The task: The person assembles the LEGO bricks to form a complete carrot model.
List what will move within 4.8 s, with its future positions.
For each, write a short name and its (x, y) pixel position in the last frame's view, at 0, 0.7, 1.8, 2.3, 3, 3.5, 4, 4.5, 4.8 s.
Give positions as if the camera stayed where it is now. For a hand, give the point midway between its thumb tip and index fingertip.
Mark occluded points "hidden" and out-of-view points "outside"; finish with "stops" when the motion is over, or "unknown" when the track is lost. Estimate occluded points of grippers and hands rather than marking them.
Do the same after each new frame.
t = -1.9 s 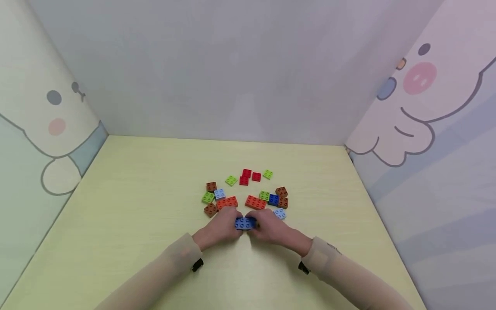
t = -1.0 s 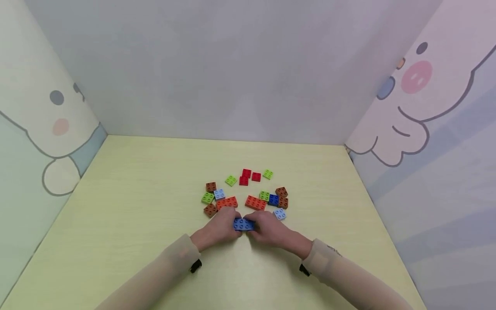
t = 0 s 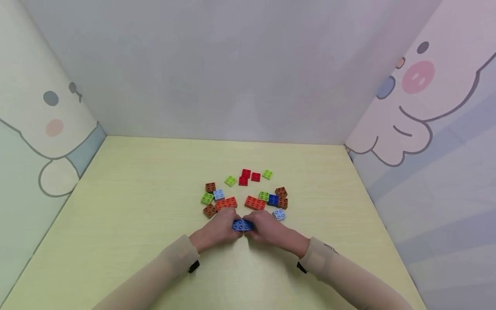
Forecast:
long orange brick: (255, 203) (255, 203) (255, 203) (254, 204) (252, 201) (254, 212) (253, 218) stops
right hand: (242, 232) (243, 232) (245, 231) (255, 211) (248, 205) (248, 215) (246, 223) stops

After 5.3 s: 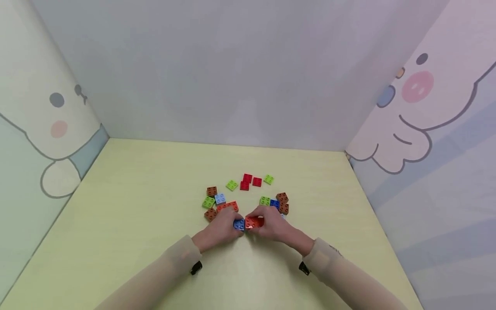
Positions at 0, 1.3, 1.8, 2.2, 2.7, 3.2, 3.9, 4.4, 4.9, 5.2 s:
long orange brick: (228, 206) (228, 206) (230, 206) (231, 209) (234, 213) (237, 220) stops
left hand: (243, 231) (234, 225) (229, 212) (228, 213) (230, 215) (235, 224) stops

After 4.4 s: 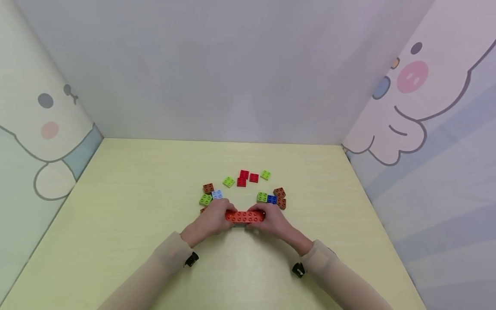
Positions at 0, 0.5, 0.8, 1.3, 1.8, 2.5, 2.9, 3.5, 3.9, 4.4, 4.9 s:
light blue square brick: hidden hidden hidden hidden (274, 216) (278, 217) (277, 216) (274, 212) (269, 211) (261, 211) (260, 212)
right hand: (246, 222) (246, 223) (246, 223) (251, 222) (266, 219) (277, 221) (275, 220) (271, 216) (266, 215) (258, 215) (256, 216)

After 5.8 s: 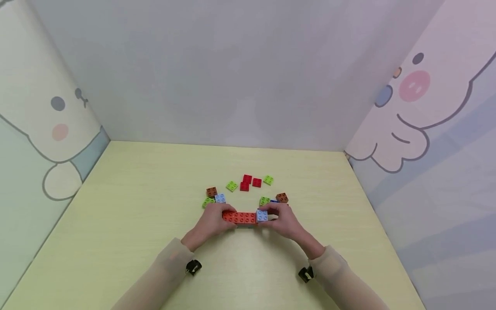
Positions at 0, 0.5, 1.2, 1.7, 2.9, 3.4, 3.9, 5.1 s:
brown square brick: hidden hidden hidden hidden (208, 216) (212, 213) (223, 216) (228, 215)
left hand: (236, 223) (237, 223) (236, 223) (234, 223) (210, 221) (213, 217) (226, 219) (231, 220)

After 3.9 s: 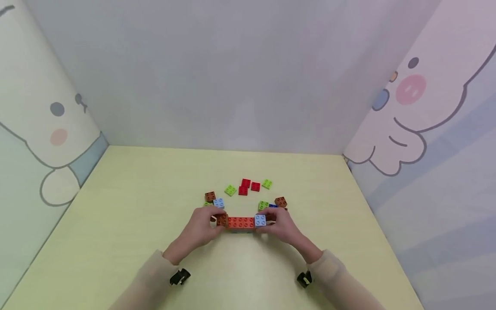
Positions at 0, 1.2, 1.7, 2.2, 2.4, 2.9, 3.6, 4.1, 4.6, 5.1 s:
brown square brick: hidden hidden hidden hidden hidden hidden (283, 211) (282, 213) (282, 215) (270, 210)
right hand: (256, 225) (257, 225) (256, 225) (257, 224) (256, 225) (259, 224) (281, 215) (281, 216) (280, 219) (269, 214)

